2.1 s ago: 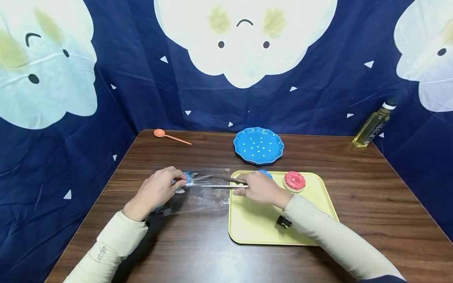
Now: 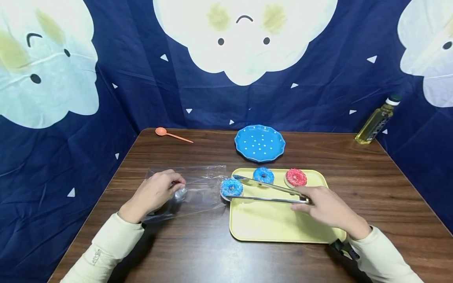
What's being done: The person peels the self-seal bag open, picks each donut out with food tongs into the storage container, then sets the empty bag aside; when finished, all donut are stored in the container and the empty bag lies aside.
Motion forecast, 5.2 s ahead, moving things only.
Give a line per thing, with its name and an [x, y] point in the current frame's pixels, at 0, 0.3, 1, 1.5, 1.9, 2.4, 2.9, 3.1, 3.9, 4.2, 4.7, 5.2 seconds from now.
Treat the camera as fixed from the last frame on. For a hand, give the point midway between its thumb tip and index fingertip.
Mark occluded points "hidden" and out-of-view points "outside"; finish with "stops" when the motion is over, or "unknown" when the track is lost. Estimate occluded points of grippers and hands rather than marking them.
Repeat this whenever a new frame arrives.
metal food tongs: [270, 193] [290, 202] [307, 208] [316, 213] [315, 213] [316, 209] [284, 188] [271, 185] [230, 192] [217, 190] [198, 191] [186, 193]
blue donut with white sprinkles: [231, 189] [247, 199] [262, 205] [269, 210] stops
right hand: [285, 199] [304, 209] [323, 216] [333, 221] [330, 220] [333, 214] [302, 199] [286, 194] [249, 198] [236, 195] [212, 186] [202, 186]

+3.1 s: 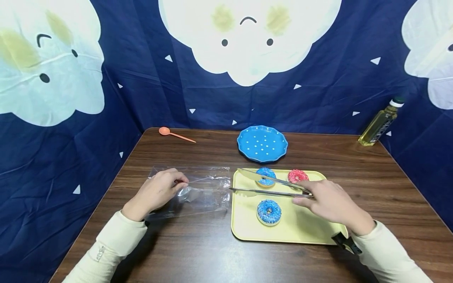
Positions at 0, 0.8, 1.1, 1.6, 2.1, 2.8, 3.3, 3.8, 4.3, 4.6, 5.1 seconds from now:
metal food tongs: [273, 186] [232, 191] [219, 189] [200, 190] [189, 192] [218, 182] [234, 185] [226, 185] [242, 183] [258, 183] [281, 186]
blue frosted donut: hidden hidden hidden hidden hidden [185, 189] [199, 192] [200, 190] [212, 186] [228, 185] [248, 183]
right hand: [288, 194] [251, 198] [238, 195] [214, 185] [204, 185] [235, 183] [249, 188] [240, 189] [254, 186] [273, 191] [296, 191]

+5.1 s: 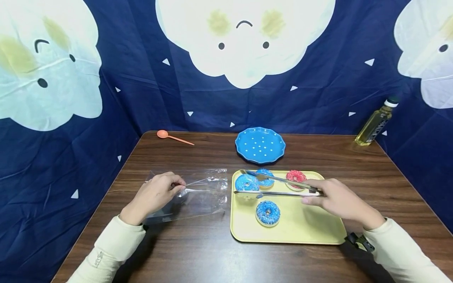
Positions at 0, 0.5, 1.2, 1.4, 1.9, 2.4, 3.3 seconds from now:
metal food tongs: [279, 186] [307, 197] [337, 211] [340, 214] [344, 214] [345, 214] [357, 206]
blue frosted donut: [247, 184] [269, 191] [295, 204] [297, 207] [302, 209] stops
right hand: [294, 192] [321, 209] [352, 222] [355, 225] [362, 224] [364, 225] [376, 219]

